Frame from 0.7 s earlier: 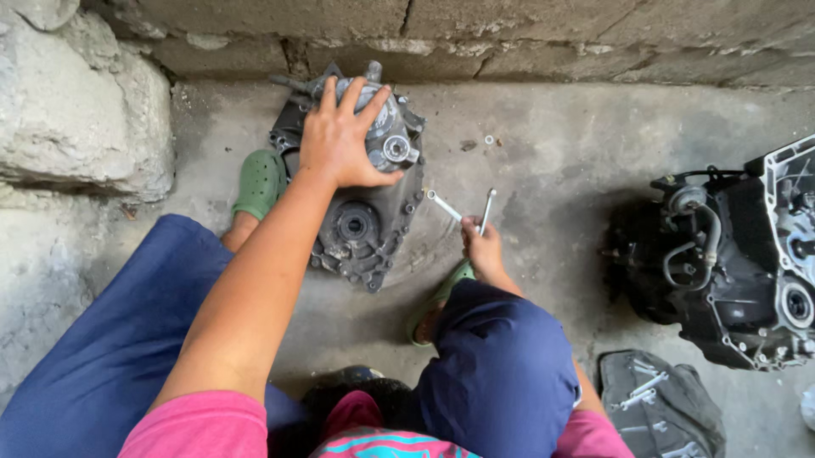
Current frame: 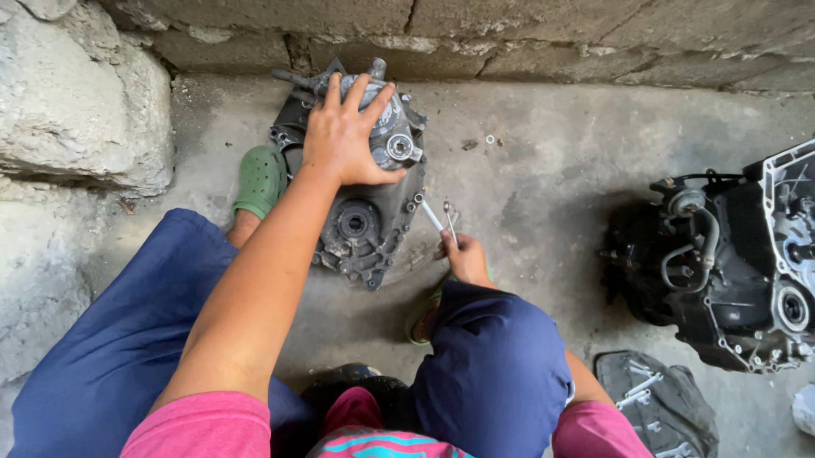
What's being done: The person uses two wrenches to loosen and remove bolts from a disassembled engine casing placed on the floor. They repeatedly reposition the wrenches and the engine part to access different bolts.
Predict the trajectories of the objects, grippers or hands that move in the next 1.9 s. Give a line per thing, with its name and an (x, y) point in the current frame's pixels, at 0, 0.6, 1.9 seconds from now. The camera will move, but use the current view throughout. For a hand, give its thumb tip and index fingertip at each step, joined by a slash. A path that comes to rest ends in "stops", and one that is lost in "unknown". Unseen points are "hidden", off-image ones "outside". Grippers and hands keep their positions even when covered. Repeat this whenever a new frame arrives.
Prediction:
silver combination wrench: (432, 216) (431, 216) (438, 177)
slim silver wrench: (451, 225) (446, 226) (466, 185)
right hand: (444, 231)/(441, 246) (438, 231)/(437, 248) (454, 191)/(453, 194)

